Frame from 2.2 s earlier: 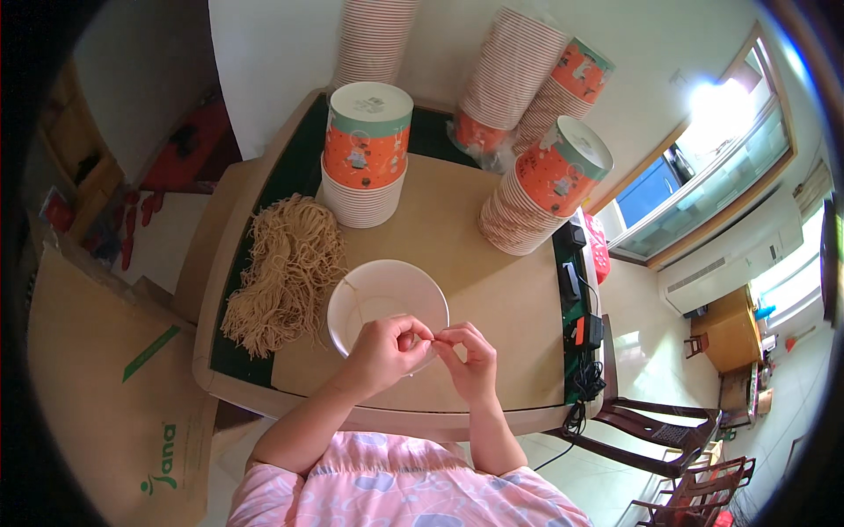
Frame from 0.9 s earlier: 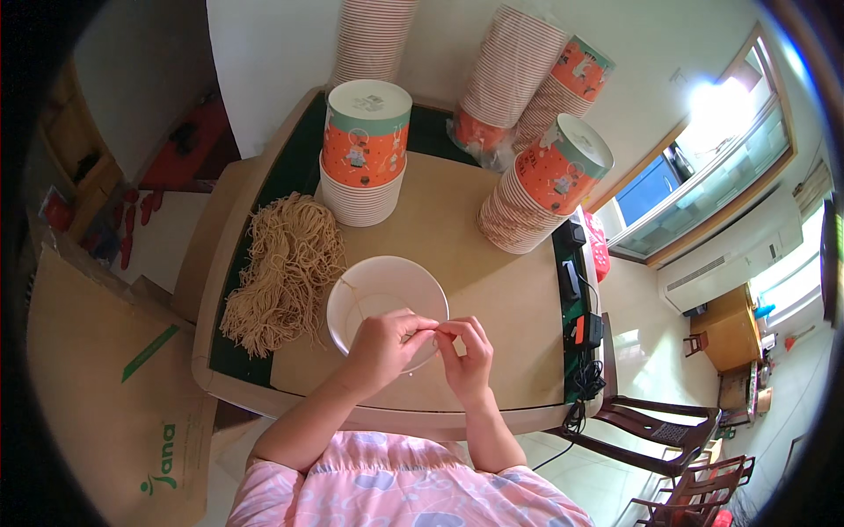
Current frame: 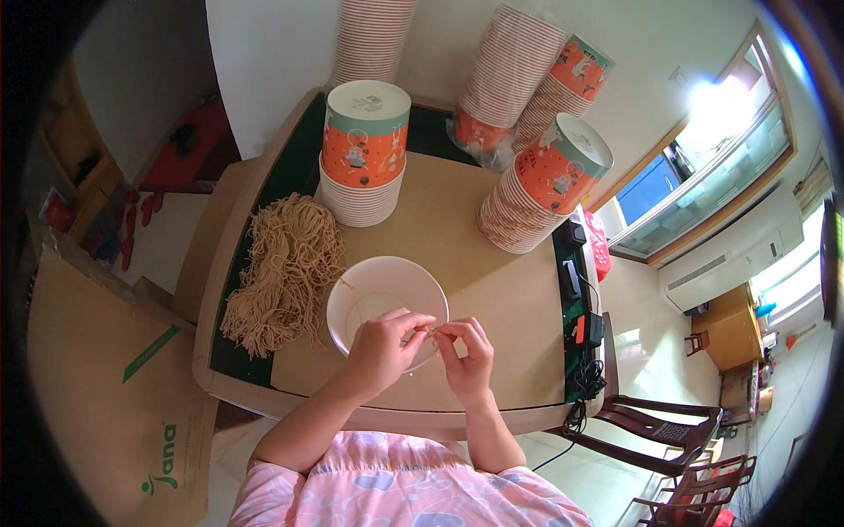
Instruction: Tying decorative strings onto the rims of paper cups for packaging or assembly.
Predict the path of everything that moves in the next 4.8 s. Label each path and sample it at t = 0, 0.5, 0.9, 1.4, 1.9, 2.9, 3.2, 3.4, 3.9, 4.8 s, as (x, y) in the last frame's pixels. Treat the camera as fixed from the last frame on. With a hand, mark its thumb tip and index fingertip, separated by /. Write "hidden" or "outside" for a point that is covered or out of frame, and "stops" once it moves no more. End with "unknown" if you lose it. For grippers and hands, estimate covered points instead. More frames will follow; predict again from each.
orange and green paper cup: (386, 307) (386, 308) (387, 307) (388, 311) (388, 310) (385, 309) (386, 310) (387, 314) (387, 311) (405, 336)
piece of beige string: (359, 298) (419, 331) (417, 336) (414, 333) (418, 335) (425, 334) (431, 331) (435, 341) (442, 338) hidden
left hand: (425, 334)/(430, 321) (419, 336)/(419, 330) (408, 339)/(407, 334) (407, 338)/(403, 333) (415, 342)/(412, 325) (415, 332)/(409, 330) (421, 338)/(418, 334) (427, 349)/(427, 354) (426, 343)/(426, 346) (378, 296)/(365, 289)
right hand: (437, 335)/(441, 331) (432, 338)/(437, 329) (429, 339)/(430, 333) (425, 337)/(428, 334) (431, 339)/(434, 337) (431, 340)/(435, 336) (438, 339)/(445, 334) (440, 342)/(446, 339) (448, 344)/(455, 336) (437, 291)/(428, 287)

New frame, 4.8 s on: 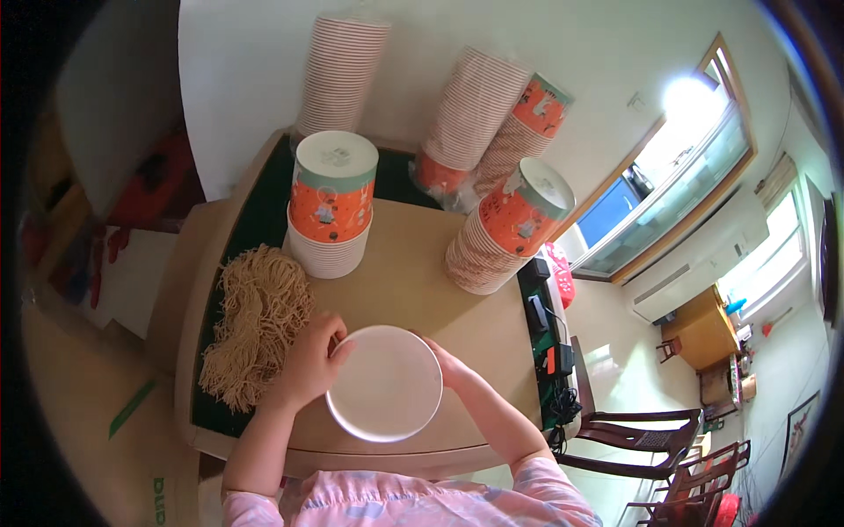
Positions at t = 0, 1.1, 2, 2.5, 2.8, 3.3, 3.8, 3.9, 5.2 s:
orange and green paper cup: (384, 382) (525, 207) (532, 206) stops
orange and green paper cup: (332, 188) (332, 188) (341, 193) (353, 153) (361, 279) (376, 363) (382, 371) stops
piece of beige string: hidden hidden hidden hidden hidden hidden (245, 315) (235, 302) (353, 448)
left hand: (357, 350)/(344, 344) (320, 318)/(316, 302) (290, 223)/(290, 229) (288, 184)/(288, 189) (303, 224)/(304, 221) (274, 351)/(274, 345) (230, 281)/(230, 284) (213, 265)/(215, 267) (360, 457)/(354, 453)
right hand: (412, 337)/(402, 333) (522, 195)/(525, 170) (383, 218)/(380, 222) (394, 185)/(389, 185) (423, 246)/(423, 244) (441, 370)/(431, 374) (462, 390)/(452, 393) (462, 400)/(453, 403) (364, 445)/(345, 441)

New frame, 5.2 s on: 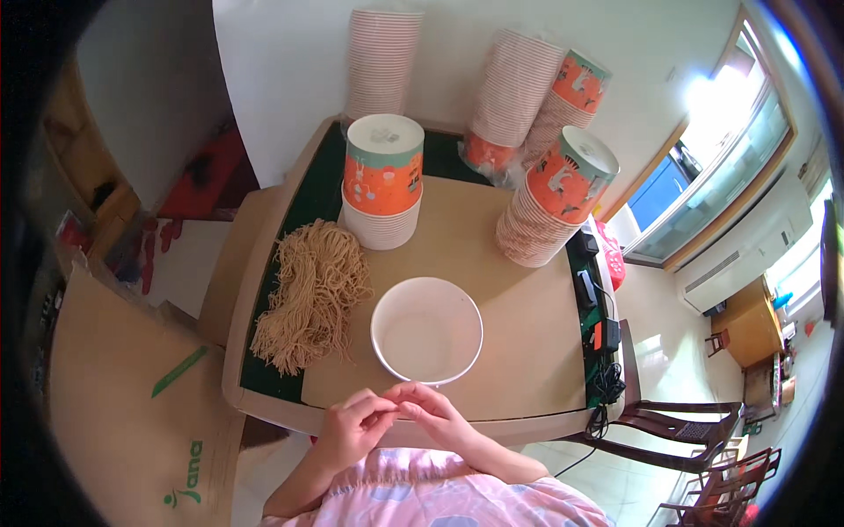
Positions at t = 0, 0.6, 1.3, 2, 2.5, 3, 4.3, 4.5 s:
orange and green paper cup: (426, 331) (426, 331) (428, 331) (418, 313) stops
piece of beige string: (393, 406) (436, 388) (513, 368) (532, 358) (530, 366) hidden (480, 370) (526, 368)
left hand: (399, 415)/(394, 410) (354, 394)/(353, 393) (379, 373)/(390, 361) (421, 350)/(421, 341) (439, 349)/(442, 335) (439, 348)/(445, 330) (453, 332)/(450, 331) (452, 334)/(448, 332)
right hand: (404, 403)/(386, 400) (523, 380)/(513, 388) (546, 357)/(551, 346) (469, 362)/(472, 354) (469, 361)/(475, 359) unknown

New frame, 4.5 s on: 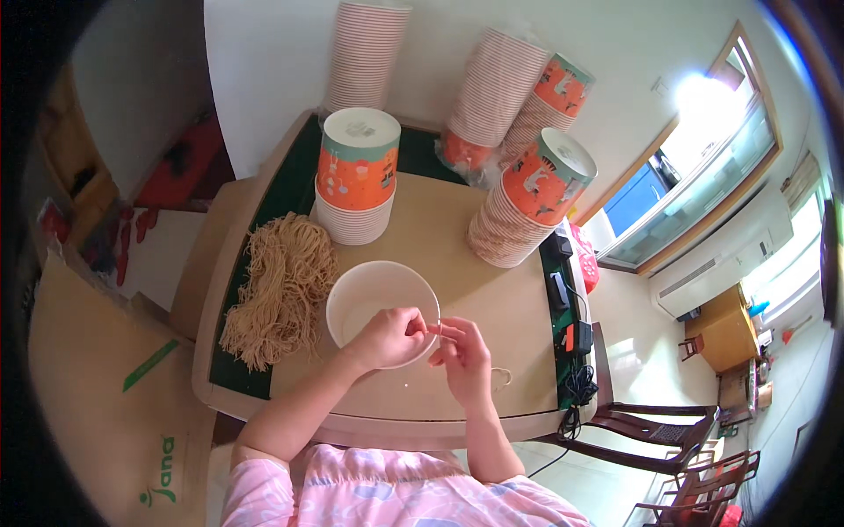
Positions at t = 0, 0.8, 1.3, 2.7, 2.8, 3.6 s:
piece of beige string: (497, 370) (446, 363) (437, 363) (431, 364) (431, 364) (422, 369)
left hand: (423, 334)/(419, 332) (432, 308)/(435, 304) (431, 314)/(434, 315) (442, 324)/(442, 325) (442, 325)/(442, 325) (435, 299)/(425, 322)
right hand: (445, 339)/(445, 321) (439, 326)/(436, 303) (440, 325)/(438, 309) (454, 320)/(456, 312) (454, 319)/(458, 313) (429, 326)/(434, 322)

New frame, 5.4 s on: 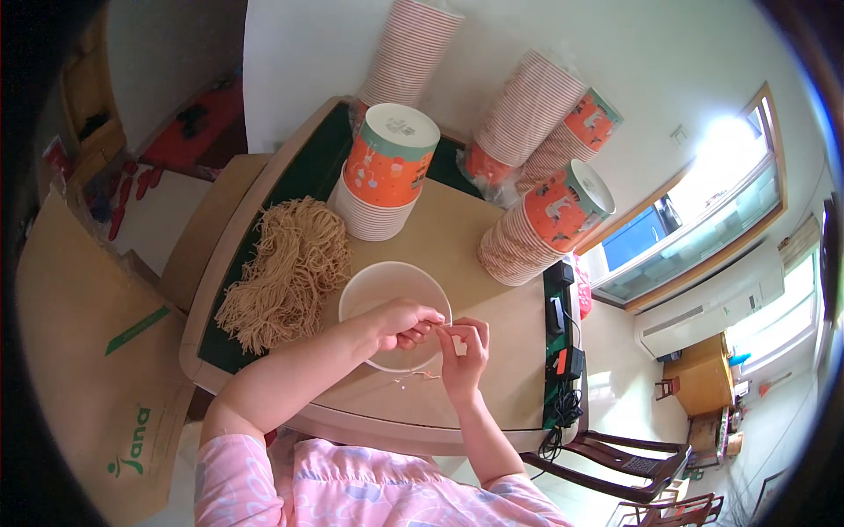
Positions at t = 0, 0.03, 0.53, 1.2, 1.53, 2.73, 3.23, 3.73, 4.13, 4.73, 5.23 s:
orange and green paper cup: (394, 312) (393, 312) (394, 313) (393, 317) (382, 319) stops
piece of beige string: (419, 373) (418, 373) (419, 376) (414, 378) (395, 379) (430, 335) (428, 336) (407, 335) stops
left hand: (442, 317)/(430, 322) (441, 317)/(430, 322) (446, 318)/(437, 325) (442, 339)/(441, 333) (437, 346)/(435, 345) (426, 337)/(423, 333) (421, 338)/(416, 334) (403, 337)/(398, 334) (400, 336)/(395, 333) (400, 334)/(395, 329) (398, 330)/(394, 327)
right hand: (438, 331)/(445, 332) (440, 330)/(447, 331) (449, 326)/(450, 326) (451, 325)/(450, 329) (443, 328)/(442, 331) (434, 340)/(432, 336) (431, 340)/(432, 334) (421, 344)/(420, 332) (416, 343)/(420, 335) (407, 343)/(409, 335) (408, 345)/(412, 341)

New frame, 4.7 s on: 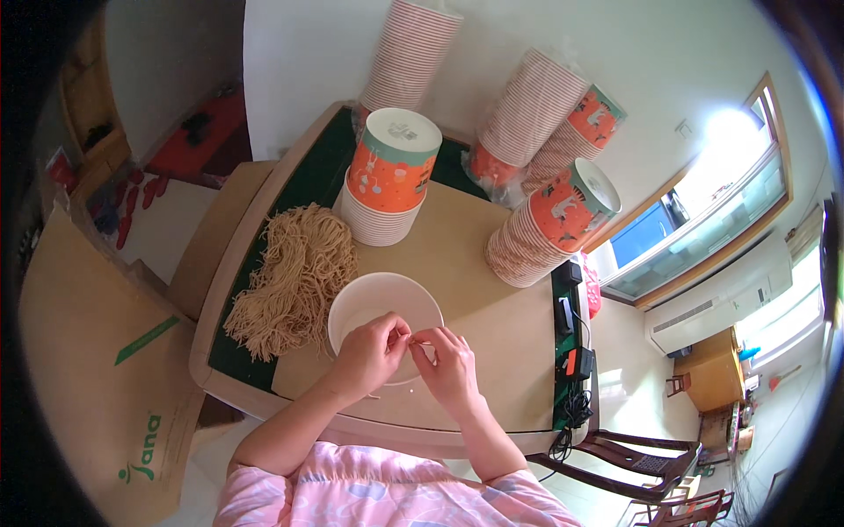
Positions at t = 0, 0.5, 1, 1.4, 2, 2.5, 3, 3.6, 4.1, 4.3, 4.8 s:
left hand: (408, 340)/(403, 335) (406, 336)/(402, 333) (409, 338)/(404, 335) (384, 312)/(379, 311) (415, 334)/(409, 335) (413, 334)/(409, 338) (418, 337)/(412, 337) (416, 337)/(411, 337) (415, 332)/(407, 333) (421, 335)/(413, 336) (427, 353)/(422, 345)
right hand: (416, 348)/(417, 340) (416, 350)/(420, 346) (417, 349)/(420, 345) (432, 342)/(436, 342) (424, 345)/(429, 343) (422, 347)/(427, 346) (421, 349)/(425, 349) (421, 353)/(424, 352) (422, 350)/(424, 339) (421, 349)/(426, 342) (432, 345)/(432, 333)

